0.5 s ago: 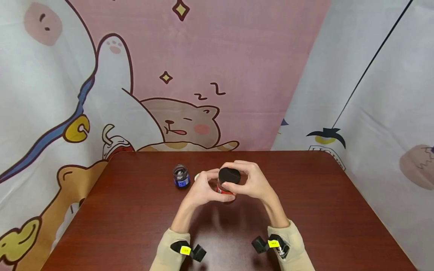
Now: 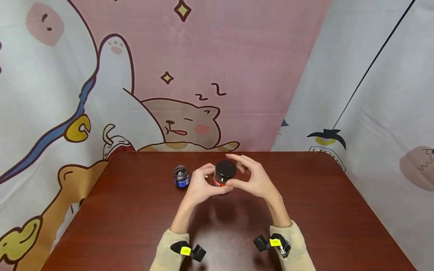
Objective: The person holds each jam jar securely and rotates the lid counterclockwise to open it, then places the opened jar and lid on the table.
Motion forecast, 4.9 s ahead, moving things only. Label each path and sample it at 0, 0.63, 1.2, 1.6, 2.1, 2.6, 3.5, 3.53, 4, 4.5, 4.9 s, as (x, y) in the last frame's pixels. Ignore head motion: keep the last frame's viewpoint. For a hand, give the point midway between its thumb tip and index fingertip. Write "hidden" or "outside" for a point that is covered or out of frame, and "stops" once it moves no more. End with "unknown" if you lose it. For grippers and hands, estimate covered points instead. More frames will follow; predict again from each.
left hand: (234, 183) (235, 182) (235, 185) (231, 181) (231, 183) (232, 186) (232, 189) (232, 189) (230, 183) (228, 181) (224, 181)

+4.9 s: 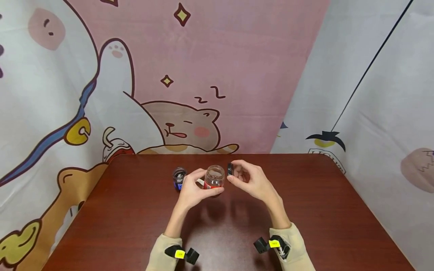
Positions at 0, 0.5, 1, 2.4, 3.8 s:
glass jam jar with red label: (214, 179) (210, 179) (206, 181) (199, 186) (198, 191)
black jar lid with white lining: (231, 169) (231, 170) (230, 173) (228, 187) (221, 196)
left hand: (224, 183) (220, 183) (216, 184) (209, 188) (208, 194)
right hand: (234, 173) (234, 174) (234, 175) (232, 189) (226, 198)

